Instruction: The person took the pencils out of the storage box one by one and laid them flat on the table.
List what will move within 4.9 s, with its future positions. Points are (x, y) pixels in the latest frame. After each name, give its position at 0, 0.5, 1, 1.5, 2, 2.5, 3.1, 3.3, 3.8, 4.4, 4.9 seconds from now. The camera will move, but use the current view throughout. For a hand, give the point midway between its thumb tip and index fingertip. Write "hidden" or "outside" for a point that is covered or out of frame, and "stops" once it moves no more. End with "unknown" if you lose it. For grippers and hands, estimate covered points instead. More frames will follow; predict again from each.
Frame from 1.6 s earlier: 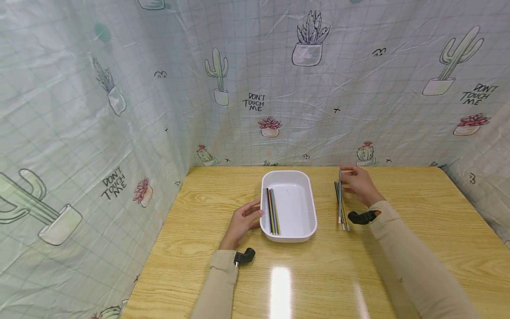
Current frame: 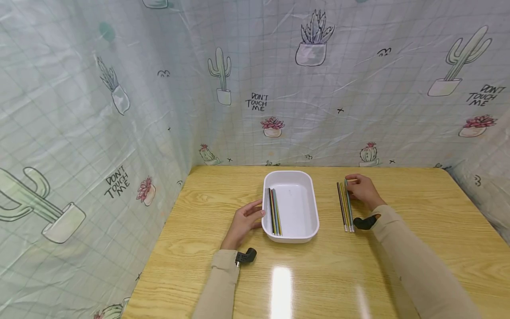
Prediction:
right hand: (346, 182) (345, 184) (345, 183) (336, 173) (318, 167) (303, 166) (286, 172) (282, 174) (275, 181) (274, 188) (274, 192)

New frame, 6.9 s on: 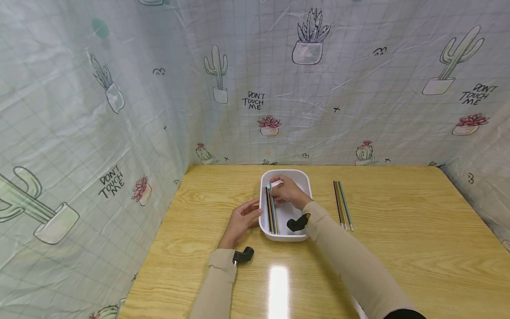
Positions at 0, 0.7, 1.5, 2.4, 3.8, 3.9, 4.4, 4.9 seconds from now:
light blue pencil: (273, 208) (275, 209) (291, 199) (316, 192) (352, 206) stops
right hand: (268, 188) (271, 186) (285, 172) (311, 163) (347, 176) (348, 177) (347, 179) (344, 182)

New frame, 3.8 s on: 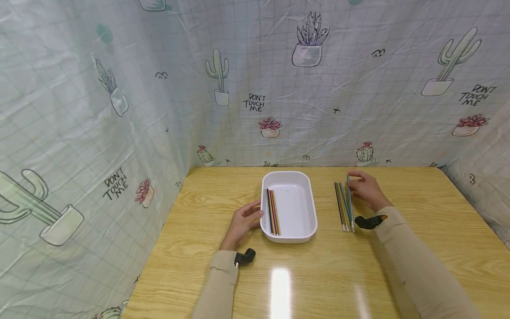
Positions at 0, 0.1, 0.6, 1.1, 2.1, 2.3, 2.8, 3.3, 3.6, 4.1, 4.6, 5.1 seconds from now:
right hand: (348, 177) (348, 178) (348, 180) (344, 183) (346, 184) (347, 183) (338, 174) (324, 169) (316, 169) (301, 170) (286, 171) (278, 176)

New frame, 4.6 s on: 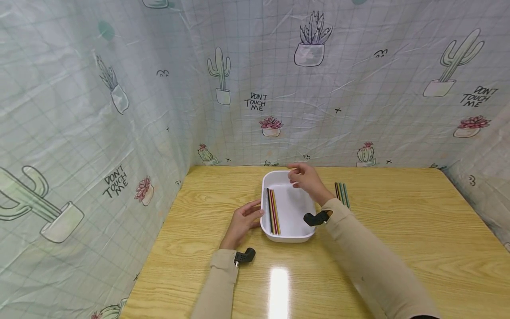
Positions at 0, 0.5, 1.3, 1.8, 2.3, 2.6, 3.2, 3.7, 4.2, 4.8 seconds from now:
right hand: (287, 171) (278, 175) (272, 184) (272, 190) (272, 193) (272, 193) (271, 191) (273, 189) (274, 189) (277, 185)

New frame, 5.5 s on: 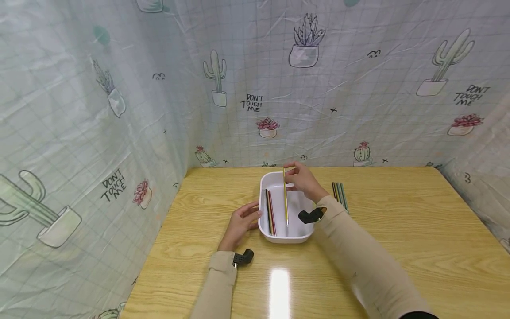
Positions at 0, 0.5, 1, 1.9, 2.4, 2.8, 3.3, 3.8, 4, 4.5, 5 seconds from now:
yellow pencil: (285, 197) (302, 188) (317, 184) (340, 194) (348, 200) (351, 202) stops
right hand: (282, 173) (299, 164) (314, 160) (338, 166) (346, 173) (349, 177) (348, 179) stops

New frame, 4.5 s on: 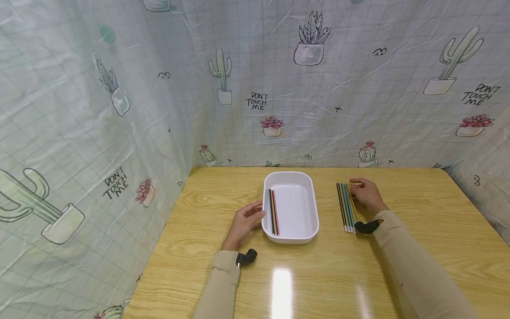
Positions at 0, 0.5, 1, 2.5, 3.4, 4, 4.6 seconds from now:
right hand: (349, 183) (351, 181) (340, 171) (285, 173) (274, 181) (274, 189) (274, 193)

